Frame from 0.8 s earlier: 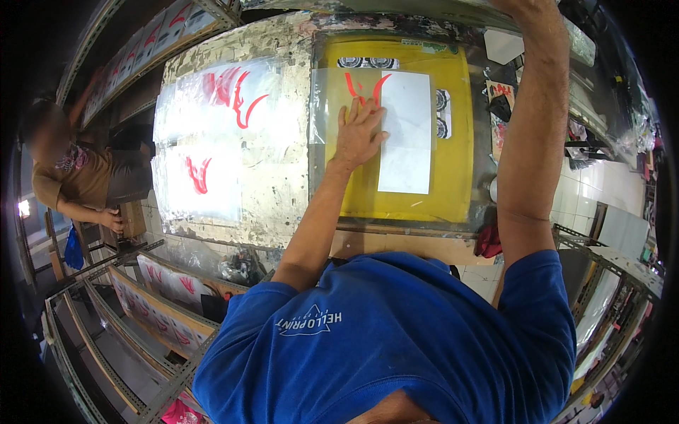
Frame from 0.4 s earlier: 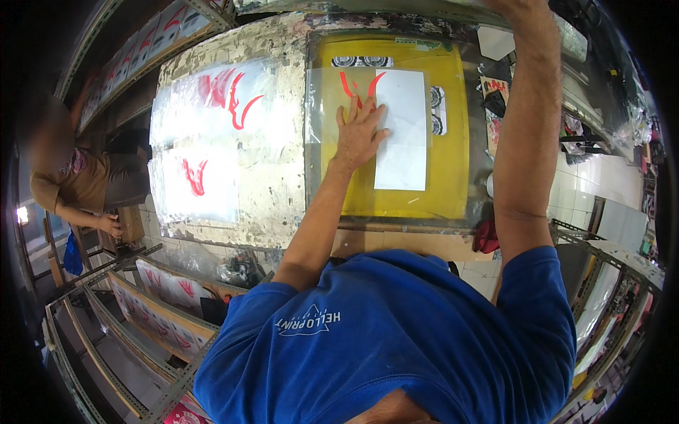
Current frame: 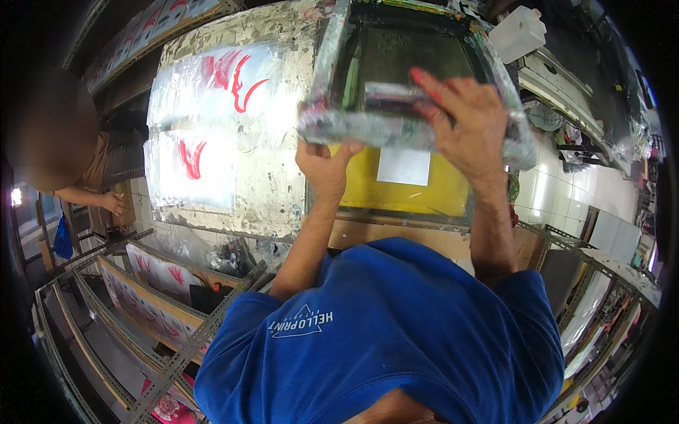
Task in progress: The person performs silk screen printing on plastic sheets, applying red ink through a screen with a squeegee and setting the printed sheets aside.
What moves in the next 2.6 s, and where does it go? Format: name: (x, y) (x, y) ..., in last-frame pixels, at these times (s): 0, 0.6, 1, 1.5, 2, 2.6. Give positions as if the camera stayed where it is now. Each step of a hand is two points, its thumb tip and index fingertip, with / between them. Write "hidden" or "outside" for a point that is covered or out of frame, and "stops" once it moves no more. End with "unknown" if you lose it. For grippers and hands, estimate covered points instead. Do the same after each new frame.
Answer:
silk screen frame: (412, 72) (407, 91) (406, 92) (408, 57) outside outside
ink-stained squeegee: (408, 99) (417, 80) (415, 18) (429, 70) hidden hidden
clear plastic sheet with red print: (352, 95) (325, 98) stops
clear plastic sheet with red print: (243, 93) (243, 93) (243, 93) (243, 93) (250, 98) (349, 98)
left hand: (364, 145)/(320, 110) (358, 174)/(329, 151) (355, 175)/(327, 153) (337, 115)/(295, 98) (289, 128)/(283, 124) (373, 121)/(365, 103)
right hand: (424, 103)/(419, 71) (413, 90)/(403, 58) (409, 23)/(397, 3) (454, 87)/(435, 39) outside outside

